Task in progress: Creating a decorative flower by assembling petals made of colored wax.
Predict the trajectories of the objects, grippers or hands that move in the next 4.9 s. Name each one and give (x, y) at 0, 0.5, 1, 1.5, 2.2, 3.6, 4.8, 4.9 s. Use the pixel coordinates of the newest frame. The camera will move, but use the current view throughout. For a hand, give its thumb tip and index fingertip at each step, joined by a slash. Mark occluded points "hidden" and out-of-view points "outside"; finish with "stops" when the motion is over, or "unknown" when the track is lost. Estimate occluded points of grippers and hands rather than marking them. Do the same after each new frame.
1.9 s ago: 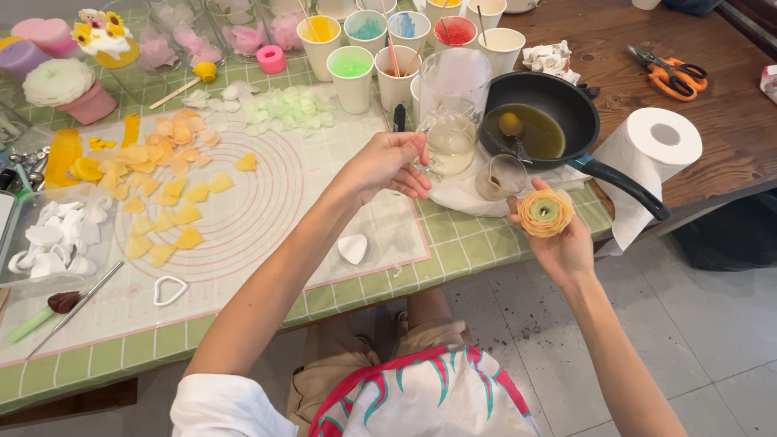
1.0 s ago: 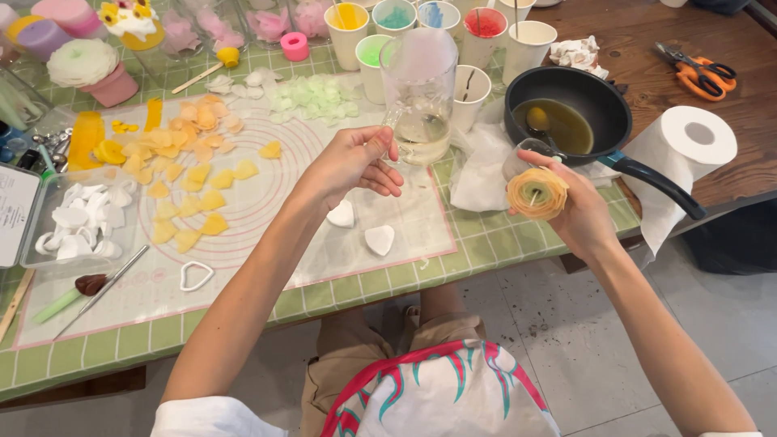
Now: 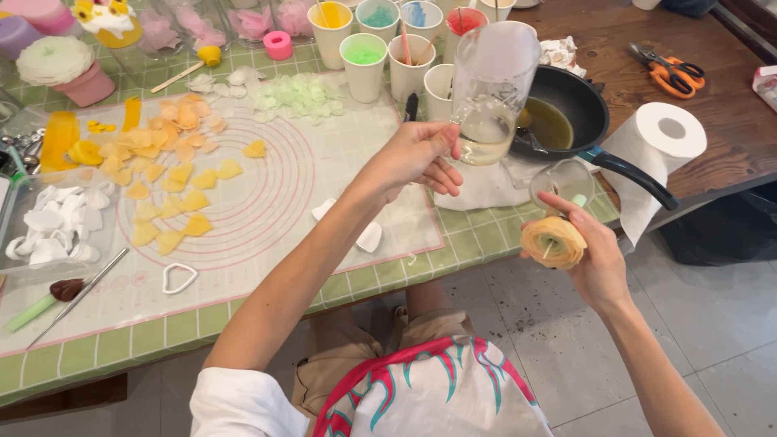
orange wax flower with green center: (552, 243) (559, 250) (550, 249) (540, 251) (525, 252) (422, 203) (530, 172) (557, 117)
clear glass pitcher of melted wax: (492, 95) (499, 136) (491, 148) (473, 103) (442, 54) (412, 35) outside outside
small glass cup with wooden handle: (562, 188) (567, 199) (554, 199) (544, 204) (526, 203) (385, 165) (405, 143) (405, 143)
left hand: (455, 124)/(455, 156) (468, 158)/(466, 186) (462, 165)/(455, 192) (436, 132)/(435, 161) (386, 83)/(396, 102) (368, 33)/(376, 79) outside/(423, 31) outside
right hand: (578, 213)/(542, 196) (584, 220)/(548, 204) (574, 218)/(537, 204) (561, 223)/(527, 209) (543, 223)/(510, 210) (432, 174)/(406, 170) (552, 137)/(517, 128) (583, 83)/(541, 76)

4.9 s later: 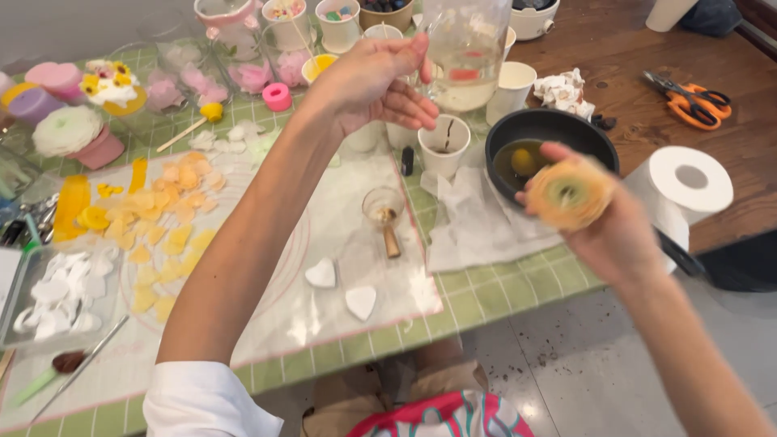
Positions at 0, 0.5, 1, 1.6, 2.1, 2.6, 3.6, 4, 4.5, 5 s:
orange wax flower with green center: (568, 194) (630, 141) (604, 147) (593, 138) (626, 119) (660, 133) (624, 208) (625, 215) (628, 216) (609, 220)
clear glass pitcher of melted wax: (465, 51) outside (473, 58) (467, 76) (480, 14) stops
left hand: (422, 32)/(424, 79) outside/(465, 24) (447, 71)/(447, 82) (439, 87)/(441, 98) (482, 25)/(481, 18) (523, 170)/(523, 162) (535, 198)/(543, 181) (531, 191)/(535, 173) (515, 185)/(525, 168) (522, 174)/(523, 173)
right hand: (594, 162)/(548, 147) (644, 118)/(605, 114) (619, 127)/(582, 129) (607, 117)/(571, 119) (640, 109)/(609, 98) (683, 136)/(641, 115) (641, 207)/(611, 188) (642, 214)/(613, 194) (646, 213)/(615, 195) (631, 213)/(598, 197)

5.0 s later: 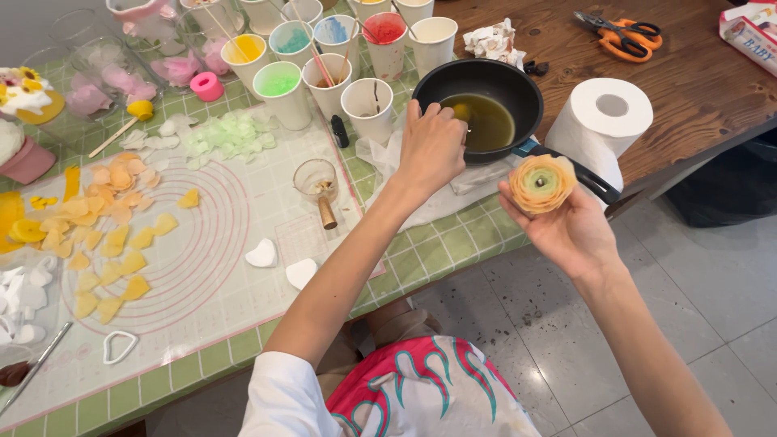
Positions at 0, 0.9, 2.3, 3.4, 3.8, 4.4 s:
orange wax flower with green center: (541, 183) (286, 213) (264, 189) (289, 204) (287, 207) (280, 199)
left hand: (452, 147)/(453, 146) (246, 178)/(247, 154) (274, 211)/(255, 187) (48, 224)/(52, 215) (42, 218)/(44, 209) (42, 174)/(45, 172)
right hand: (561, 173)/(528, 161) (293, 185)/(269, 177) (281, 167)/(264, 155) (286, 188)/(264, 194) (286, 188)/(262, 188) (283, 180)/(256, 181)

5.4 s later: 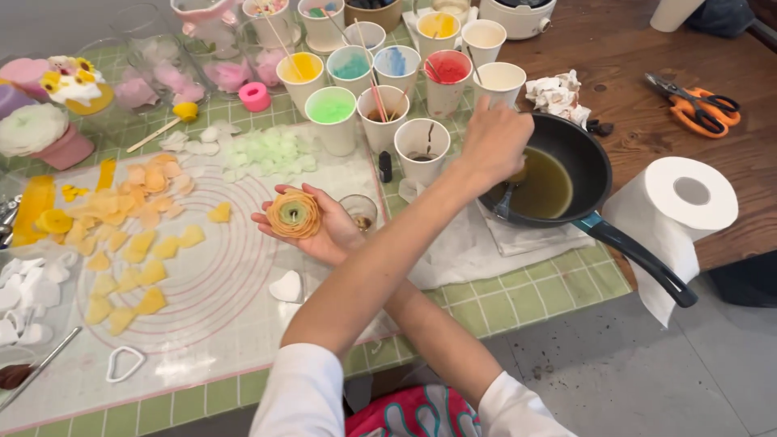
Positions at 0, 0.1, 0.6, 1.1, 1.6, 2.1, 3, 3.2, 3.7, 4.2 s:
orange wax flower with green center: (294, 215) (295, 215) (293, 215) (315, 213) (330, 221) (335, 220) (335, 221) (336, 221) (339, 222) (337, 215)
peach wax petal: hidden hidden hidden (441, 130) (310, 194) (315, 206) (318, 206) (319, 206) (319, 210) hidden
left hand: (519, 151)/(517, 146) (507, 155)/(513, 153) (495, 167)/(502, 165) (430, 130)/(432, 123) (300, 189)/(301, 191) (309, 203)/(314, 203) (317, 205)/(321, 202) (319, 205)/(324, 204) (319, 209)/(323, 206) (318, 204)/(323, 187)
right hand: (307, 186)/(277, 189) (306, 186)/(276, 188) (308, 186)/(277, 187) (332, 184)/(300, 178) (339, 188)/(315, 190) (338, 190)/(313, 195) (338, 192)/(314, 196) (339, 191)/(315, 196) (343, 196)/(319, 200) (341, 189)/(314, 188)

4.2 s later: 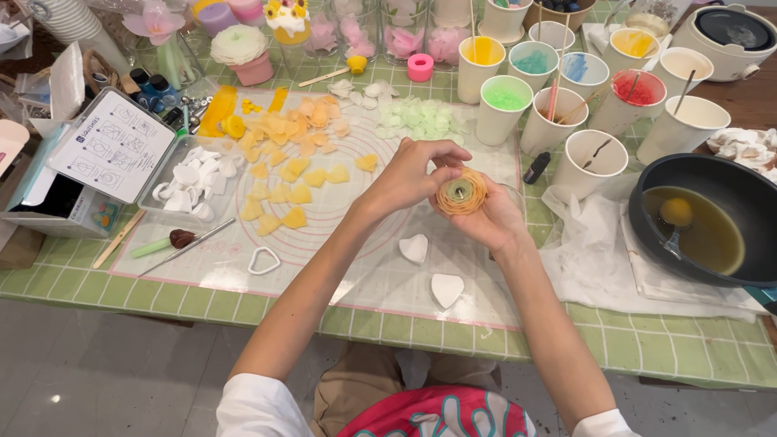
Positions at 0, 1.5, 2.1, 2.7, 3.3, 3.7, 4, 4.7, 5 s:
orange wax flower with green center: (460, 192) (463, 187) (467, 185) (467, 194) (458, 195) (443, 193) (429, 192) (428, 183) (430, 182)
yellow-orange wax petal: hidden hidden hidden hidden (244, 112) (265, 100) (464, 68) (534, 96) (565, 108)
left hand: (457, 174)/(465, 160) (460, 163)/(468, 150) (419, 136)/(426, 126) (247, 129)/(252, 123) (247, 120)/(244, 109) (253, 97)/(258, 95) (454, 66)/(456, 60) (655, 187)/(663, 184) (651, 188)/(658, 186)
right hand: (472, 169)/(448, 160) (475, 168)/(452, 159) (480, 164)/(461, 162) (473, 176)/(461, 167) (464, 177)/(449, 168) (455, 174)/(438, 166) (445, 176)/(427, 163) (445, 165)/(428, 157) (448, 162)/(426, 148)

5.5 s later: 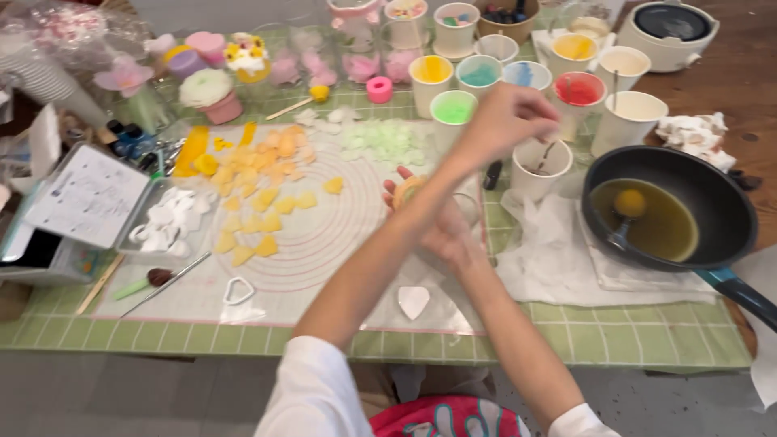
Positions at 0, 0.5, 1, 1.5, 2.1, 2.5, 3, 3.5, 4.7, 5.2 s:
orange wax flower with green center: (409, 192) (418, 205) (421, 205) (422, 205) (421, 205) (426, 200) (425, 199) (429, 195) (442, 179) (445, 178)
yellow-orange wax petal: (559, 136) (415, 163) hidden hidden hidden hidden hidden hidden hidden hidden
left hand: (551, 126)/(554, 121) (407, 159)/(408, 157) (415, 179)/(418, 183) (413, 187)/(420, 187) (412, 187)/(418, 188) (415, 167)/(425, 163) (420, 175)/(425, 171) (420, 167)/(429, 150) (432, 204)/(421, 173) (436, 213)/(412, 163)
right hand: (430, 180)/(401, 170) (431, 180)/(405, 170) (434, 179)/(408, 173) (434, 177)/(407, 174) (429, 181)/(411, 180) (437, 179)/(417, 175) (437, 181)/(416, 174) (441, 180)/(418, 171) (456, 170)/(427, 154) (457, 171)/(429, 155)

